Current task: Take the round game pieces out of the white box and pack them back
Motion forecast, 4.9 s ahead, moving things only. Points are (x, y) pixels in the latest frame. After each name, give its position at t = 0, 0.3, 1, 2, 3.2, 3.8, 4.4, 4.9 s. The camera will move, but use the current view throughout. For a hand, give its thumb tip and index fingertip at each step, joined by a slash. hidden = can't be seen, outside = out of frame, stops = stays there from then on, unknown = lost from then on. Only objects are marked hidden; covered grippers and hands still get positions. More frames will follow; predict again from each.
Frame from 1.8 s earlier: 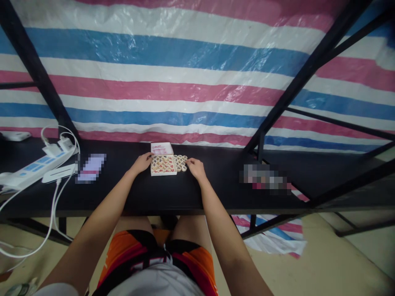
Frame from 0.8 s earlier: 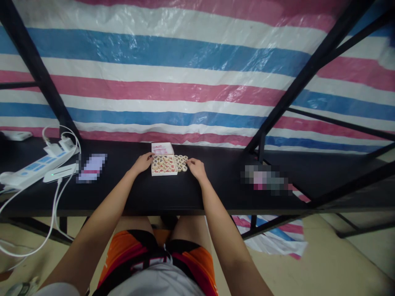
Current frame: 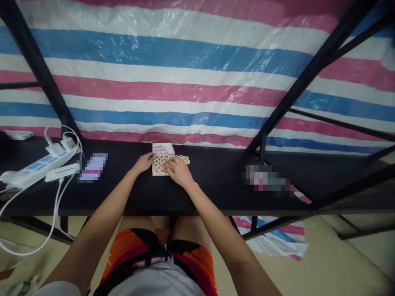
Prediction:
round cream game piece: hidden hidden (165, 165) (190, 163) (189, 161) (189, 161) hidden hidden
left hand: (153, 158)/(155, 155) (153, 158)/(155, 155) (153, 158)/(155, 155) (153, 158)/(156, 155) (159, 160)/(157, 158) (159, 165)/(157, 162) (166, 161)/(166, 157) (173, 168)/(175, 160)
right hand: (167, 167)/(165, 162) (156, 176)/(153, 168) (167, 166)/(163, 165) (193, 162)/(190, 162) (193, 161)/(189, 160) (193, 160)/(189, 159) (185, 159)/(182, 158) (174, 163)/(172, 160)

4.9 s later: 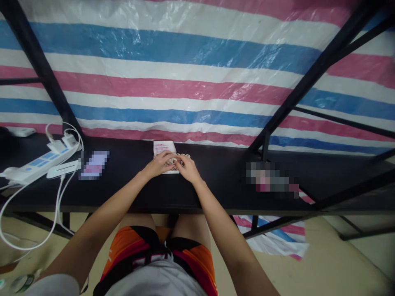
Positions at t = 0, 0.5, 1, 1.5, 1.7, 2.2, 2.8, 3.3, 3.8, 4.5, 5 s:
left hand: (174, 166)/(176, 158) (153, 153)/(155, 151) (156, 156)/(157, 155) (156, 157)/(157, 156) (156, 156)/(157, 155) (156, 156)/(158, 155) (156, 157)/(158, 156) (156, 156)/(158, 156) (156, 156)/(158, 156) (156, 157)/(158, 156) (160, 158)/(161, 157)
right hand: (176, 162)/(174, 158) (199, 162)/(200, 165) (199, 164)/(199, 164) (200, 164)/(199, 164) (200, 163)/(200, 164) (200, 162)/(198, 163) (197, 162)/(195, 162) stops

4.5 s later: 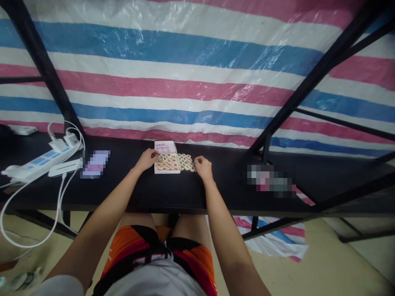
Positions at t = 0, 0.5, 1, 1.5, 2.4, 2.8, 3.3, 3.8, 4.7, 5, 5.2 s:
round cream game piece: hidden hidden hidden hidden (181, 157) (199, 162) (197, 160) (195, 161) (194, 158) stops
left hand: (157, 156)/(159, 155) (161, 158)/(162, 156) (160, 158)/(160, 155) (161, 157)/(159, 155) (168, 156)/(168, 156) (154, 154)/(156, 155) (157, 156)/(158, 156) stops
right hand: (196, 161)/(194, 161) (197, 161)/(194, 160) (195, 160)/(192, 159) (192, 160)/(189, 159) (182, 158)/(179, 154) (200, 162)/(197, 159) (201, 164)/(195, 159) (198, 164)/(193, 157) stops

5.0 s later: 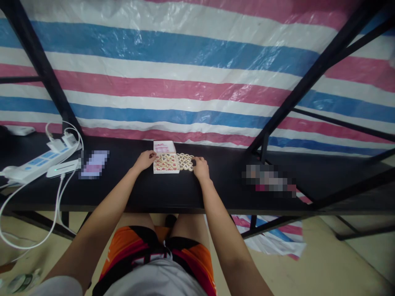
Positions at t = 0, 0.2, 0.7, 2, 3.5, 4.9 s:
right hand: (197, 166)/(192, 159) (197, 166)/(192, 159) (168, 165)/(167, 159) (160, 159)/(163, 159) (181, 159)/(180, 156) (183, 159)/(181, 156)

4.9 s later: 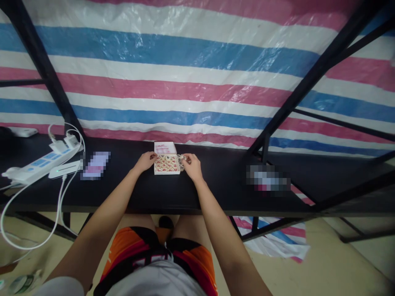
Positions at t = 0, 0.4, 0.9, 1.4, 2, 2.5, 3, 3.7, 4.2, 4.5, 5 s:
round cream game piece: (182, 157) (203, 157) (198, 162) (196, 163) (195, 163) (195, 162) (195, 162) hidden hidden hidden hidden
round cream game piece: hidden hidden hidden hidden hidden hidden (169, 165) (199, 162) (197, 163) stops
right hand: (184, 160)/(182, 157) (203, 159)/(205, 156) (199, 163)/(199, 163) (197, 164)/(195, 162) (188, 161)/(185, 159) (163, 170)/(162, 161) (168, 165)/(167, 165) (201, 162)/(200, 159) stops

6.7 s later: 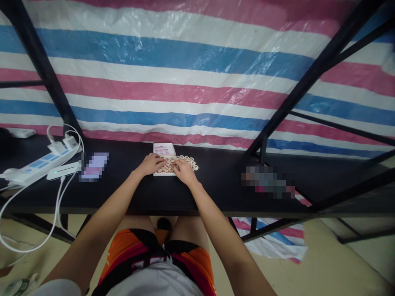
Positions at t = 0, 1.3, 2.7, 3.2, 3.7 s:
round cream game piece: hidden (175, 161) (195, 170) hidden hidden
left hand: (166, 163)/(166, 161) (171, 166)/(174, 162) (156, 159)/(157, 158) (158, 161)/(157, 159) (158, 157)/(158, 157)
right hand: (174, 166)/(172, 165) (178, 163)/(175, 157) (199, 167)/(198, 168) (180, 166)/(176, 167) (192, 162)/(189, 161)

